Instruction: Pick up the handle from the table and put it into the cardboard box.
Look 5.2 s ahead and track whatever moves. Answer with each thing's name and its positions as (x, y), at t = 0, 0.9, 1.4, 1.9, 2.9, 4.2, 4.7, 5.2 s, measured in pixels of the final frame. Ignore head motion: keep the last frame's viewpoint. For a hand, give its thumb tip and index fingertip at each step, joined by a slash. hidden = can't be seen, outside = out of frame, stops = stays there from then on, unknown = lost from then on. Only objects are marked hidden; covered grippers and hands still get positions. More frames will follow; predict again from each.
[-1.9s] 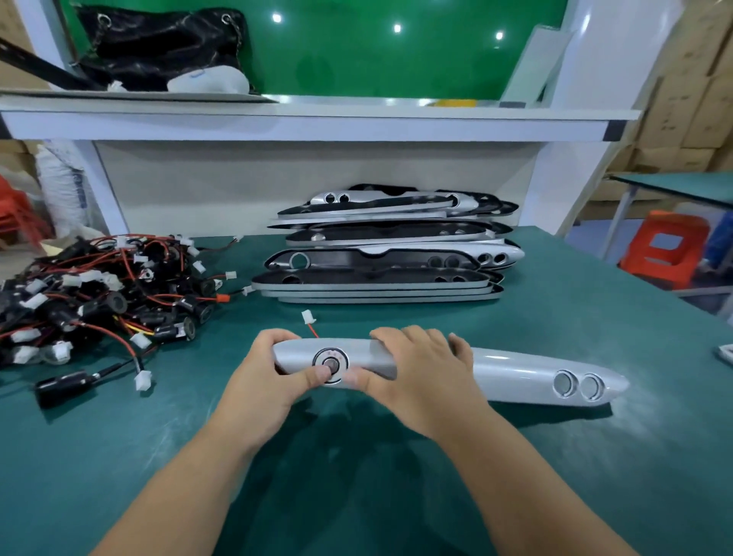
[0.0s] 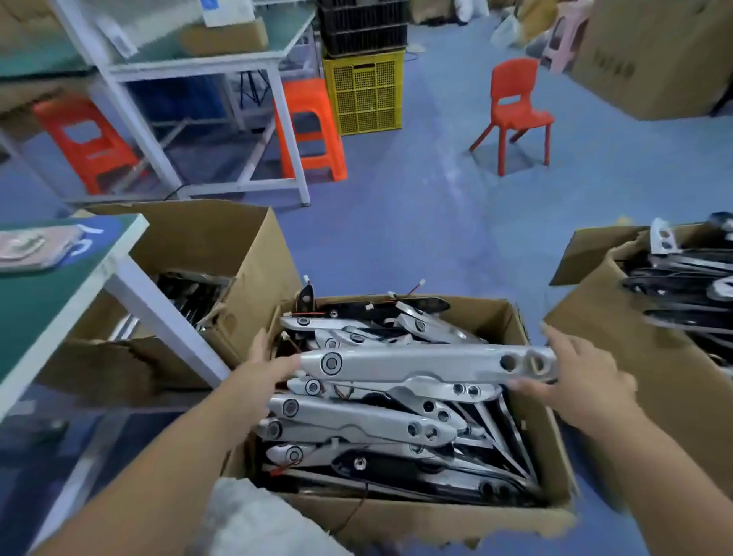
silver handle with round switch: (426, 363) (421, 394) hidden hidden hidden hidden hidden hidden

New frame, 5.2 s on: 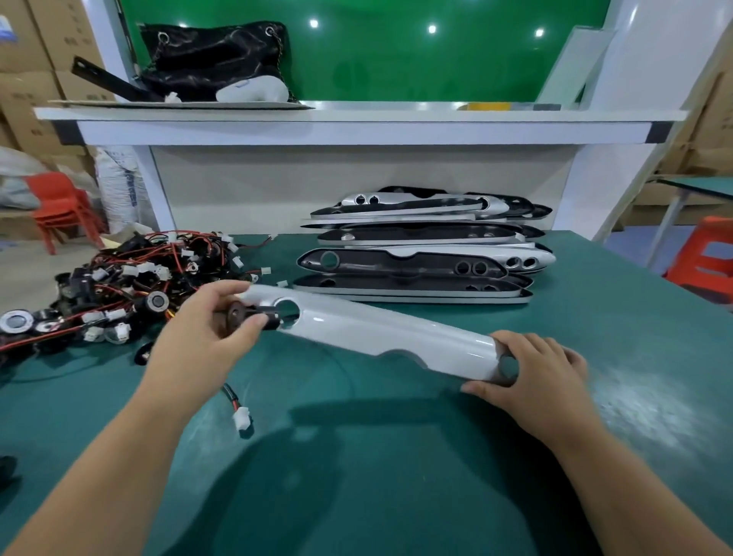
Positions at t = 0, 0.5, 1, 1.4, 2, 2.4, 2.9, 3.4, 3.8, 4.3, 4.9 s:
silver plastic handle: (403, 337) (417, 350) (416, 344) (416, 340) (412, 342) (414, 348) (472, 372) (483, 387) stops
black wired key switch: (250, 318) (297, 332) (285, 313) (302, 312) (302, 307) (306, 311) (347, 335) (351, 364) stops
left hand: (264, 315)/(258, 294) (311, 346)/(305, 321) (300, 320)/(289, 297) (320, 317)/(311, 294) (309, 312)/(294, 282) (309, 312)/(299, 299) (336, 330)/(339, 323) (349, 357)/(336, 344) (349, 359)/(337, 345) (350, 357)/(333, 345) (340, 345)/(331, 340)
right hand: (460, 382)/(486, 342) (478, 357)/(494, 365) (492, 343)/(516, 366) (501, 335)/(515, 368) (507, 337)/(519, 372) (492, 343)/(496, 347) (348, 321)/(367, 334) (348, 355)/(381, 353) (351, 355)/(387, 358) (343, 363)/(382, 354) (343, 362)/(386, 354)

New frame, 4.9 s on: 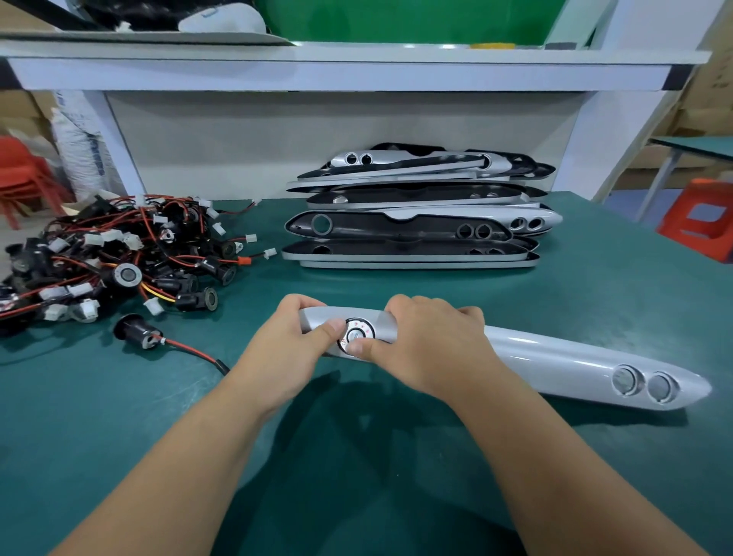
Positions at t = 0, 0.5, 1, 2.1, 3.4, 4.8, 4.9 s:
silver plastic handle: (504, 355) (503, 355) (497, 358) (507, 359) (507, 355) (510, 344) (513, 343)
black wired key switch: (356, 336) (357, 335) (356, 337) (367, 341) (368, 331) (368, 312) (368, 312)
left hand: (341, 317)/(331, 311) (339, 312)/(328, 310) (344, 312)/(330, 316) (336, 318)/(336, 325) (339, 301)/(335, 306) (376, 330)/(351, 298) (378, 330)/(352, 298)
right hand: (347, 336)/(392, 325) (348, 336)/(391, 324) (343, 357)/(388, 336) (360, 358)/(394, 335) (352, 352)/(401, 329) (355, 354)/(398, 309) (358, 347)/(395, 311)

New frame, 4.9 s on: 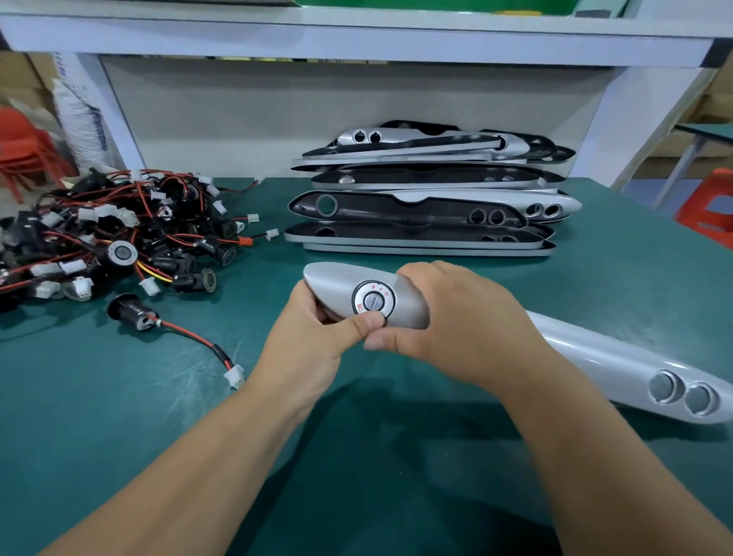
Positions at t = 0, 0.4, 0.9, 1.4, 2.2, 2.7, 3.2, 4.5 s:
silver plastic handle: (530, 339) (530, 339) (522, 337) (512, 366) (507, 365) (511, 356) (528, 369) (469, 322)
black wired key switch: (373, 300) (386, 303) (391, 295) (383, 317) (384, 312) (401, 293) (394, 311) (351, 295)
left hand: (384, 320)/(356, 285) (365, 288)/(368, 285) (378, 330)/(370, 273) (389, 341)/(401, 323) (386, 332)/(369, 325) (346, 291)/(348, 260) (348, 289)/(358, 267) (302, 279)/(316, 258)
right hand: (361, 339)/(403, 301) (385, 314)/(412, 304) (397, 319)/(428, 304) (391, 360)/(399, 314) (382, 355)/(416, 315) (388, 319)/(446, 301) (382, 332)/(421, 319) (526, 392)/(543, 321)

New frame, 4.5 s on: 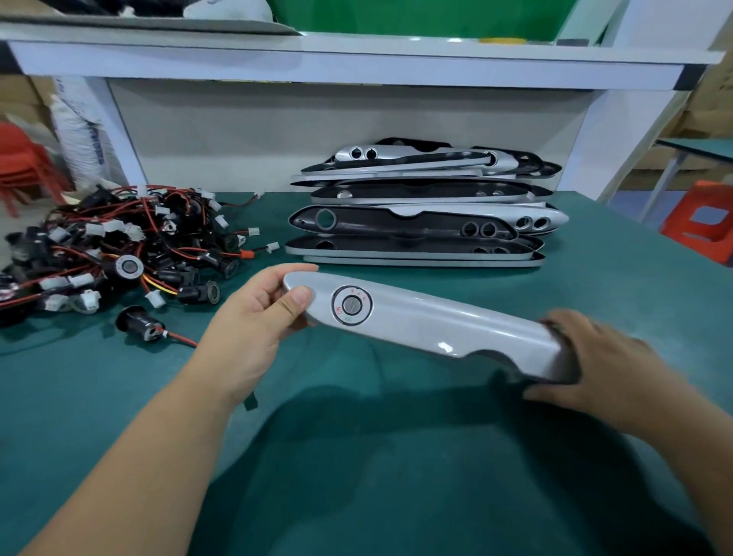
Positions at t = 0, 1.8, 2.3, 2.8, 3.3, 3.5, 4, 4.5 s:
silver plastic handle: (464, 329) hidden outside hidden hidden hidden hidden hidden
silver plastic handle: (402, 224) (402, 224) (402, 224) (402, 224) (402, 224) (402, 224) (457, 279) (458, 319)
black wired key switch: (352, 305) hidden outside hidden hidden hidden hidden hidden
black wired key switch: (141, 324) (141, 324) (141, 324) (141, 324) (141, 324) (141, 324) (141, 321) (209, 329)

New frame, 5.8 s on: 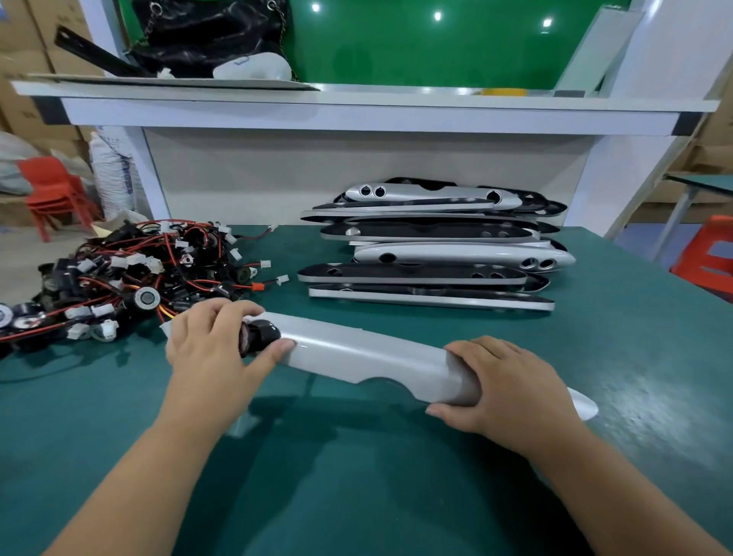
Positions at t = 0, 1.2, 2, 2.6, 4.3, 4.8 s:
silver plastic handle: (384, 358) (486, 373) (490, 378) (492, 379) (464, 378) hidden
black wired key switch: (259, 337) (357, 357) (361, 365) (361, 369) (351, 377) hidden
left hand: (286, 338)/(259, 314) (355, 352)/(331, 333) (353, 356)/(342, 333) (359, 361)/(337, 342) (343, 369)/(325, 346) unknown
right hand: (430, 409)/(442, 353) (372, 387)/(386, 339) (381, 351)/(388, 312) (370, 365)/(391, 342) (574, 427)/(593, 369) unknown

